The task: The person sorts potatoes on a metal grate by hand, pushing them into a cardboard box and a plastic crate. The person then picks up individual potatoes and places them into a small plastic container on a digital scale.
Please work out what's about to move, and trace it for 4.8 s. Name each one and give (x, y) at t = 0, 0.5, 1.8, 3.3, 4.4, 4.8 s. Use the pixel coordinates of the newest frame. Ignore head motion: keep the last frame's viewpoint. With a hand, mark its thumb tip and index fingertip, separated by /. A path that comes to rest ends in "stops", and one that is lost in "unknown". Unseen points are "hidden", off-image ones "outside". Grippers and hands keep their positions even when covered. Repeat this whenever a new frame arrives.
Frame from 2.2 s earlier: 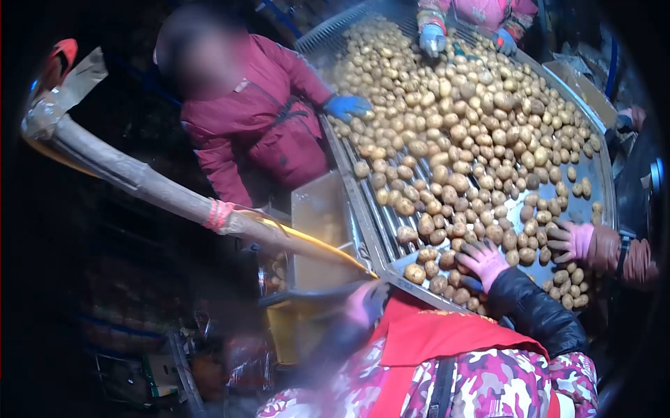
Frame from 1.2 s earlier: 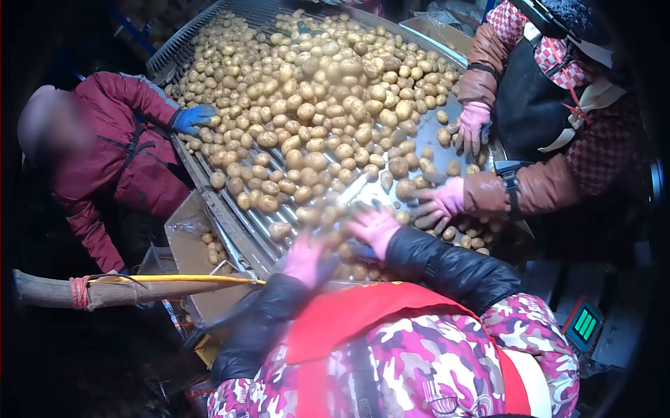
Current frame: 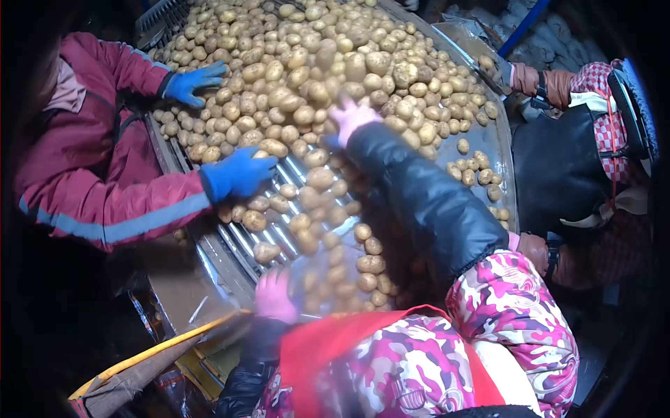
left hand: (299, 286)/(288, 270) (299, 283)/(289, 269) (296, 282)/(287, 271) (295, 286)/(286, 268) (328, 284)/(335, 266) (324, 281)/(326, 261)
right hand: (329, 138)/(334, 114) (357, 253)/(347, 220) (381, 195)/(383, 182) (332, 167)/(334, 156) (384, 250)/(386, 228) (397, 263)/(389, 259)

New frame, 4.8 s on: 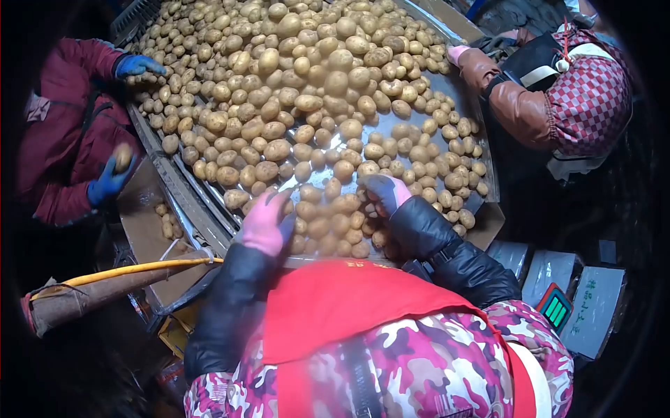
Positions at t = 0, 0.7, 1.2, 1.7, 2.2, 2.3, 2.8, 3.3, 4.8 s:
handful of small potatoes: hidden (263, 215) (271, 223) (279, 230) (272, 245) (272, 249) (238, 296) (243, 319) hidden
left hand: (289, 211)/(288, 189) (244, 208)/(270, 197) (251, 205)/(285, 193) (241, 209)/(282, 205) (245, 229)/(276, 214) (243, 231)/(271, 214) (207, 295)/(226, 276) (230, 307)/(228, 305) (361, 189)/(363, 171)
right hand: (364, 190)/(357, 189) (289, 180)/(288, 167) (285, 240)/(272, 214) (297, 234)/(292, 196) (318, 199)/(314, 175) (320, 150)/(317, 114) (312, 235)/(296, 209) (340, 227)/(326, 198) (416, 217)/(411, 199)

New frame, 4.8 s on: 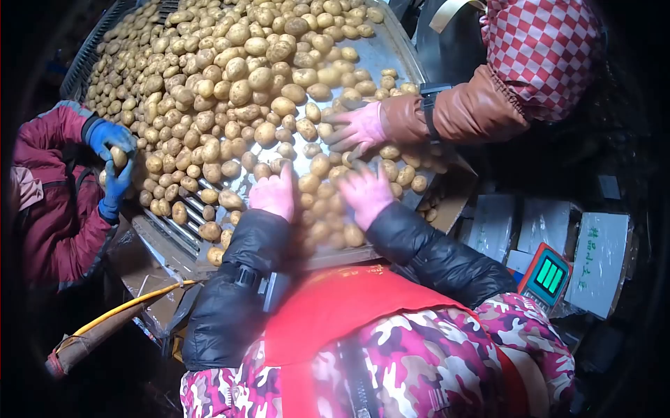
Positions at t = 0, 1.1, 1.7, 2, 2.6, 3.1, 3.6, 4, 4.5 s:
left hand: (285, 188)/(285, 168) (196, 279)/(216, 272) (174, 292)/(180, 283) (220, 237)/(193, 222) (233, 244)/(216, 225) (232, 244)/(217, 228) (231, 242)/(218, 229) (227, 242)/(213, 229) (181, 240)/(196, 218)
right hand: (348, 201)/(337, 184) (253, 206)/(255, 178) (287, 178)/(276, 153) (296, 213)/(283, 196) (310, 186)/(310, 156) (233, 200)/(224, 186) (223, 127)/(224, 113) (220, 111)/(238, 94) (201, 215)/(195, 201)

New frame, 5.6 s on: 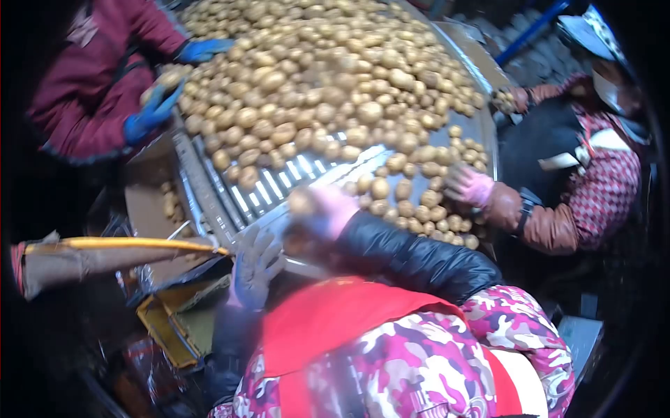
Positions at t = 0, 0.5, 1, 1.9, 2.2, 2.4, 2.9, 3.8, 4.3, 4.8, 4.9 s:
brown potato: (301, 203) (299, 233) (309, 244) hidden hidden hidden hidden hidden hidden hidden hidden
left hand: (242, 247)/(253, 229) (317, 239)/(314, 212) (309, 215)/(328, 213) (206, 272)/(204, 262) (288, 243)/(280, 221) (314, 230)/(305, 201) (317, 215)/(324, 205) (319, 224)/(332, 226) (315, 245)/(329, 231) (324, 228)/(325, 207) (318, 226)/(325, 209)
right hand: (297, 217)/(303, 195) (398, 152)/(404, 135) (337, 205)/(323, 179) (368, 214)/(362, 186) (379, 240)/(375, 213) (389, 175)/(387, 161) (346, 182)/(339, 153) (360, 134)/(361, 131) (367, 151)/(366, 133) (338, 186)/(332, 171) (332, 186)/(324, 174)

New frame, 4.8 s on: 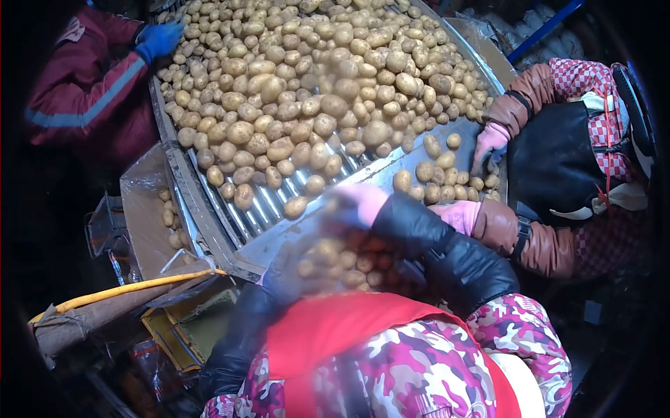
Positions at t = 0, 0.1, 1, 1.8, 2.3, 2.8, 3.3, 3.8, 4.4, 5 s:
handful of small potatoes: (316, 261) (316, 259) hidden (284, 259) (225, 329) hidden hidden hidden hidden hidden
left hand: (318, 263)/(321, 237) (312, 258)/(321, 238) (244, 216)/(236, 213) (273, 247)/(283, 230) (207, 314)/(221, 306) (244, 300)/(240, 288) (273, 305)/(275, 278) (118, 297)/(125, 285) (274, 289)/(281, 272) (213, 316)/(213, 312)
right hand: (335, 213)/(329, 195) (328, 215)/(320, 200) (328, 160)/(325, 144) (284, 186)/(285, 173) (264, 192)/(264, 182) (259, 198)/(259, 183) (271, 293)/(270, 276) (344, 221)/(321, 227) (334, 277)/(319, 250) (402, 190)/(414, 162)

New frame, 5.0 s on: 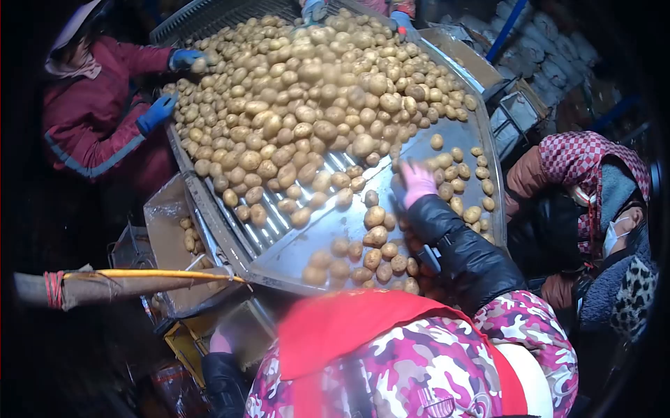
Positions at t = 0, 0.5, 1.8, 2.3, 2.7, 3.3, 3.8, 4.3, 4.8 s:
large round potato: hidden hidden (299, 271) (210, 320) (212, 322) (222, 323) (208, 320) (224, 318) hidden
reddish brown potato: hidden hidden hidden (346, 227) (347, 237) (345, 241) (348, 241) (344, 245) (303, 251)
left hand: (234, 328)/(234, 326) (313, 255)/(317, 247) (291, 236)/(321, 235) (187, 294)/(207, 282) (184, 312)/(207, 300) (193, 317)/(207, 302) (187, 308)/(200, 307) (209, 308)/(217, 300) (257, 297)/(247, 282)
right hand: (394, 189)/(401, 163) (368, 178)/(377, 164) (380, 199)/(389, 174) (348, 205)/(331, 214) (342, 218)/(332, 224) (341, 222)/(331, 227) (343, 222)/(334, 229) (338, 226)/(330, 232) (297, 257)/(294, 246)

